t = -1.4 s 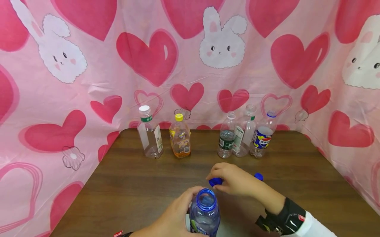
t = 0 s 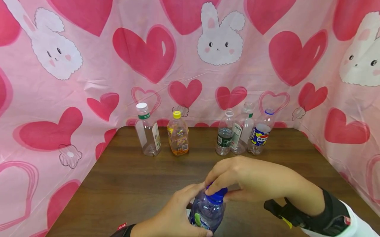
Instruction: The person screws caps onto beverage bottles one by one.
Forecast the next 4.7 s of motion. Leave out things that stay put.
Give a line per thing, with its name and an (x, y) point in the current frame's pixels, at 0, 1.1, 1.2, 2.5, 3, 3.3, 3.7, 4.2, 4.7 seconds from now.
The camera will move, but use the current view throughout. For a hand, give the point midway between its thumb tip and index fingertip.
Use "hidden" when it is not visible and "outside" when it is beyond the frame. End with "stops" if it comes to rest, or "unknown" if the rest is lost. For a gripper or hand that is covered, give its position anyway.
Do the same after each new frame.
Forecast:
blue sports drink bottle: (208, 215) (209, 217) (208, 216) (208, 210) (210, 212) (210, 211) (206, 208) stops
wide blue bottle cap: (217, 192) (220, 193) (220, 190) (219, 180) (223, 181) (222, 180) (218, 176) (218, 179) (216, 175)
left hand: (209, 208) (209, 213) (210, 210) (210, 201) (211, 209) (211, 206) (211, 197) (210, 200) (208, 194)
right hand: (213, 202) (218, 201) (216, 199) (215, 186) (221, 191) (220, 189) (211, 182) (213, 184) (212, 181)

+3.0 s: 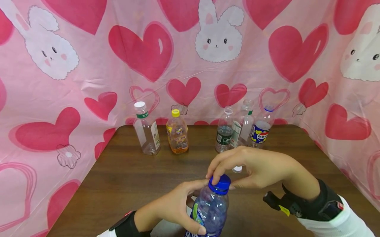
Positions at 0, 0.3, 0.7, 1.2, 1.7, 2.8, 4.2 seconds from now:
blue sports drink bottle: (209, 212) (209, 211) (205, 207) (205, 208) (205, 206) (202, 201) (203, 137)
wide blue bottle cap: (220, 184) (219, 183) (217, 177) (216, 181) (214, 177) (213, 172) (203, 116)
left hand: (210, 209) (210, 206) (210, 197) (209, 200) (208, 194) (207, 188) (202, 127)
right hand: (220, 191) (218, 190) (210, 182) (211, 184) (210, 181) (207, 176) (206, 216)

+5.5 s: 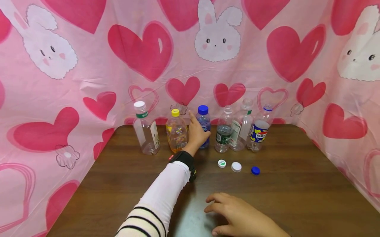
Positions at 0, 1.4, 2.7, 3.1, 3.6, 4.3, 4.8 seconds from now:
water bottle with dark green label: (223, 132) (224, 131) (211, 216) (211, 209) (209, 206) (205, 205) (203, 206)
left hand: (198, 121) (223, 125) (209, 208) (209, 201) (208, 198) (205, 195) (204, 196)

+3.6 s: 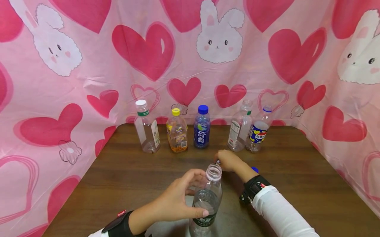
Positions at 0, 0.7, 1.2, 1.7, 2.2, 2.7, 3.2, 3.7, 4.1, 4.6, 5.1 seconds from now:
water bottle with dark green label: (206, 202) (203, 202) (201, 202) (201, 204) (200, 200) (202, 203) (201, 204) (201, 197) (198, 196) (199, 196) (201, 194)
white cap with green logo: (218, 162) (217, 155) (216, 165) (215, 169) (216, 167) (219, 169) (219, 171) (217, 161) (219, 159) (214, 161) (215, 160)
left hand: (205, 195) (203, 192) (201, 193) (203, 195) (204, 191) (206, 193) (207, 194) (207, 186) (205, 184) (203, 184) (206, 183)
right hand: (215, 167) (211, 160) (211, 171) (211, 175) (209, 171) (209, 170) (215, 175) (212, 164) stops

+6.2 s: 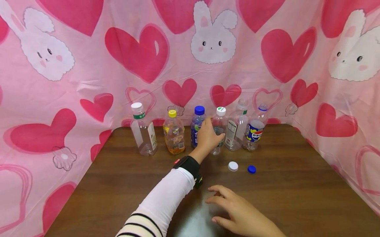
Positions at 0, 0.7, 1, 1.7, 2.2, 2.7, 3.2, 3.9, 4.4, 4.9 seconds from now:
tall clear bottle with green neck band: (236, 127) (236, 127) (236, 127) (236, 127) (236, 127) (240, 124) (241, 123) (241, 124) (235, 133) (202, 166)
left hand: (217, 126) (218, 122) (218, 123) (220, 122) (236, 128) (239, 118) (239, 116) (240, 118) (228, 126) (192, 157)
right hand: (206, 215) (206, 212) (206, 212) (206, 213) (207, 213) (208, 214) (207, 216) (207, 218) (211, 220) (219, 190)

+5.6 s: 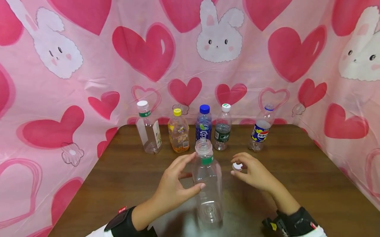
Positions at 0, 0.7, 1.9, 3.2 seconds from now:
plain white bottle cap: (237, 166) (234, 164) (209, 153) (213, 154)
right hand: (229, 170) (229, 165) (205, 158) (209, 161)

